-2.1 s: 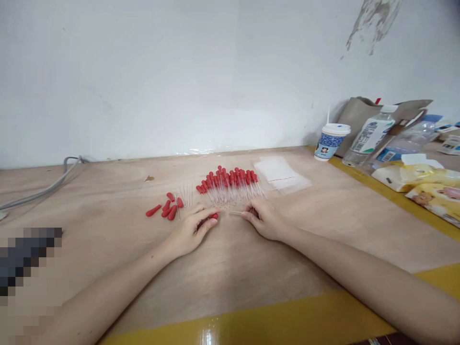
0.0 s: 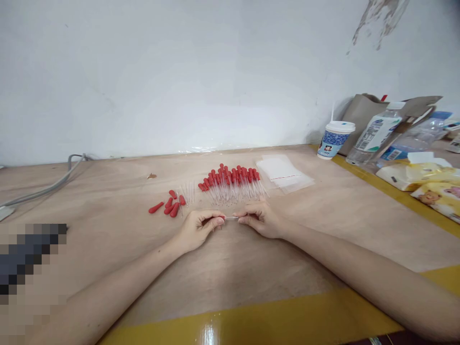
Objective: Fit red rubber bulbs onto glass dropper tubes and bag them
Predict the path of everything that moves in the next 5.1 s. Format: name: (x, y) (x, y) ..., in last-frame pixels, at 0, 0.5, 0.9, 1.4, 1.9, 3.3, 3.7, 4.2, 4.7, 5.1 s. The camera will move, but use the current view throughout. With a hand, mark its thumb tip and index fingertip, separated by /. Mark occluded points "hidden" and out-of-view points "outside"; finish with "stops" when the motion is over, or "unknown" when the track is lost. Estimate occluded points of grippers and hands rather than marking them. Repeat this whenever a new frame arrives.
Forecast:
red rubber bulb: (156, 207) (156, 207) (156, 207) (156, 207) (156, 207) (156, 193) (150, 201) (158, 187) (218, 218) (222, 215)
clear glass dropper tube: hidden hidden hidden hidden hidden hidden (190, 210) (244, 218) (242, 210) (238, 212)
left hand: (223, 220)/(227, 221) (226, 226)/(229, 224) (222, 220)/(223, 214) (224, 223)/(225, 217) (222, 227)/(229, 221) (169, 190)/(168, 195) (164, 200)/(159, 202) (161, 189)/(163, 183) (221, 220)/(222, 219) (224, 220)/(226, 214)
right hand: (238, 220)/(235, 221) (240, 218)/(237, 221) (244, 214)/(243, 216) (237, 216)/(237, 222) (234, 219)/(241, 231) (177, 203)/(192, 211) (187, 215)/(194, 217) (249, 224)/(255, 220) (249, 212)/(251, 214) (246, 213)/(238, 212)

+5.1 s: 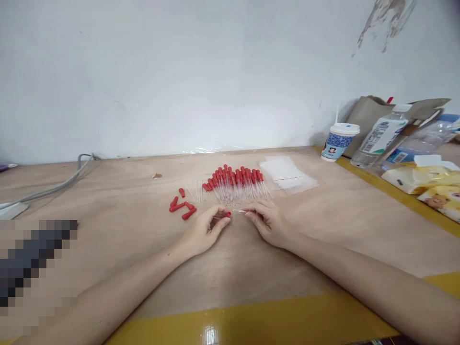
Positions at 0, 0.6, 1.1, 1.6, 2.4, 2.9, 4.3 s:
red rubber bulb: (226, 215) (225, 219) (223, 218) (221, 215) (222, 219) (221, 223) (240, 176)
clear glass dropper tube: (241, 212) (237, 219) (239, 215) (238, 214) (240, 216) (238, 221) hidden
left hand: (227, 219)/(229, 214) (228, 220)/(233, 220) (230, 220)/(232, 218) (228, 219)/(229, 218) (230, 223)/(230, 217) (231, 227)/(231, 222) (231, 226)/(238, 222)
right hand: (249, 214)/(242, 212) (245, 219)/(236, 221) (248, 216)/(241, 212) (248, 217)/(242, 217) (251, 218)/(243, 215) (247, 221)/(243, 223) (238, 179)/(243, 188)

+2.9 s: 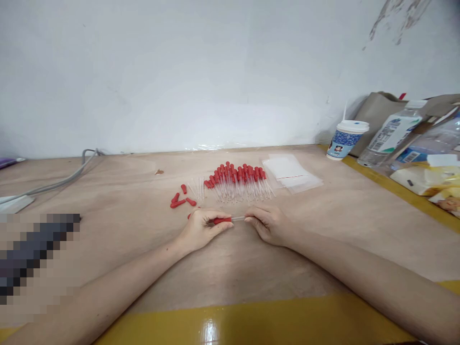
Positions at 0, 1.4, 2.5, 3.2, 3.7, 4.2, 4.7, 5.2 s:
red rubber bulb: (222, 220) (243, 173) hidden hidden hidden hidden hidden hidden
red rubber bulb: (189, 217) (189, 217) hidden (200, 202) (217, 216) (221, 207) (222, 207) (225, 218)
clear glass dropper tube: hidden hidden (201, 195) (220, 209) (232, 223) (245, 202) (241, 206) (240, 218)
left hand: (232, 225)/(233, 219) (232, 223)/(239, 220) (196, 202)/(194, 206) (206, 206)/(205, 200) (222, 218)/(224, 216) (225, 212)/(228, 208) (227, 213)/(230, 209) (230, 222)/(235, 223)
right hand: (249, 219)/(245, 221) (241, 177)/(245, 186) (201, 202)/(207, 206) (222, 218)/(220, 218) (232, 235)/(237, 216) (253, 204)/(251, 205) (249, 209)/(243, 209) (246, 215)/(241, 220)

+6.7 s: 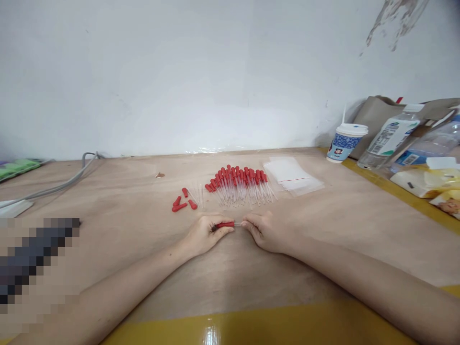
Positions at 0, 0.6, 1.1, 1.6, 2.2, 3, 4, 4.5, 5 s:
red rubber bulb: (226, 224) (263, 174) (262, 175) hidden hidden hidden hidden hidden hidden
clear glass dropper tube: (241, 223) (271, 189) hidden hidden hidden hidden hidden hidden hidden
red rubber bulb: (193, 204) (193, 204) (193, 204) (193, 204) (198, 206) (189, 200) (224, 216) (228, 222) (223, 220)
red rubber bulb: (185, 192) (185, 192) (185, 192) (185, 191) (190, 192) (197, 192) (193, 191) stops
left hand: (233, 228)/(237, 225) (230, 224)/(234, 221) (230, 225)/(234, 221) (187, 196)/(189, 187) (199, 193)/(200, 184) (196, 200)/(195, 198) (228, 219)/(229, 218) (229, 223)/(233, 229) (230, 223)/(233, 219)
right hand: (244, 223)/(245, 230) (269, 184)/(273, 190) (260, 179)/(264, 184) (202, 212)/(200, 204) (243, 233)/(232, 224) (241, 222)/(244, 223) (250, 222)/(246, 220) (249, 221)/(240, 222) (252, 219)/(245, 216)

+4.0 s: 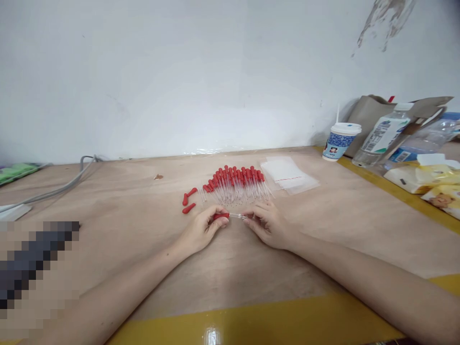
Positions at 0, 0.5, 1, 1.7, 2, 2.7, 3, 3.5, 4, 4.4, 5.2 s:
red rubber bulb: (221, 216) (225, 222) (221, 220) (219, 222) (220, 223) (237, 182) (243, 169) hidden hidden hidden hidden
clear glass dropper tube: (239, 216) (235, 220) (239, 215) (236, 220) (235, 223) (247, 196) hidden hidden hidden hidden hidden
left hand: (226, 219)/(227, 218) (227, 223)/(231, 228) (228, 222)/(231, 218) (229, 226)/(231, 223) (230, 227)/(232, 224) (217, 218)/(219, 217) (217, 219)/(220, 218) (198, 206)/(196, 204) (193, 206)/(190, 208) (189, 203)/(192, 196) (198, 207)/(198, 204)
right hand: (247, 221)/(243, 219) (246, 220)/(237, 221) (249, 218)/(242, 216) (244, 221)/(240, 223) (240, 222)/(239, 225) (243, 191)/(248, 199) (244, 177)/(247, 186) (214, 196)/(216, 199) (203, 193)/(206, 191) (214, 201)/(212, 203) (216, 209)/(218, 212)

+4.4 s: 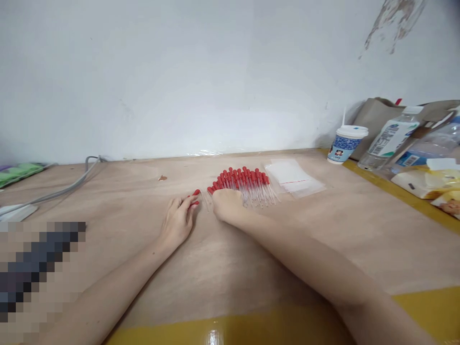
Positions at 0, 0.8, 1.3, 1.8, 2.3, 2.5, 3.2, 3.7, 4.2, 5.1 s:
red rubber bulb: (194, 204) (199, 207) (200, 208) (218, 217) (222, 221) (225, 225) (224, 224) (221, 220) (222, 225) (214, 176)
clear glass dropper tube: hidden hidden (213, 206) (246, 214) (238, 220) (239, 223) (238, 223) (239, 218) (236, 224) (220, 188)
red rubber bulb: (190, 203) (190, 203) (190, 203) (190, 203) (190, 203) (190, 203) (190, 203) (190, 203) (190, 203) (180, 199)
left hand: (194, 205)/(197, 198) (204, 210)/(203, 206) (204, 209)/(202, 208) (222, 221)/(224, 215) (228, 224)/(229, 224) (228, 229)/(231, 228) (230, 227)/(232, 224) (229, 224)/(230, 221) (230, 229)/(231, 225) (191, 198)/(187, 195)
right hand: (218, 204)/(217, 205) (221, 212)/(223, 215) (212, 208)/(216, 210) (253, 215)/(252, 218) (247, 220)/(240, 222) (246, 222)/(239, 224) (243, 221)/(244, 230) (247, 219)/(243, 222) (241, 224)/(243, 229) (218, 185)/(222, 191)

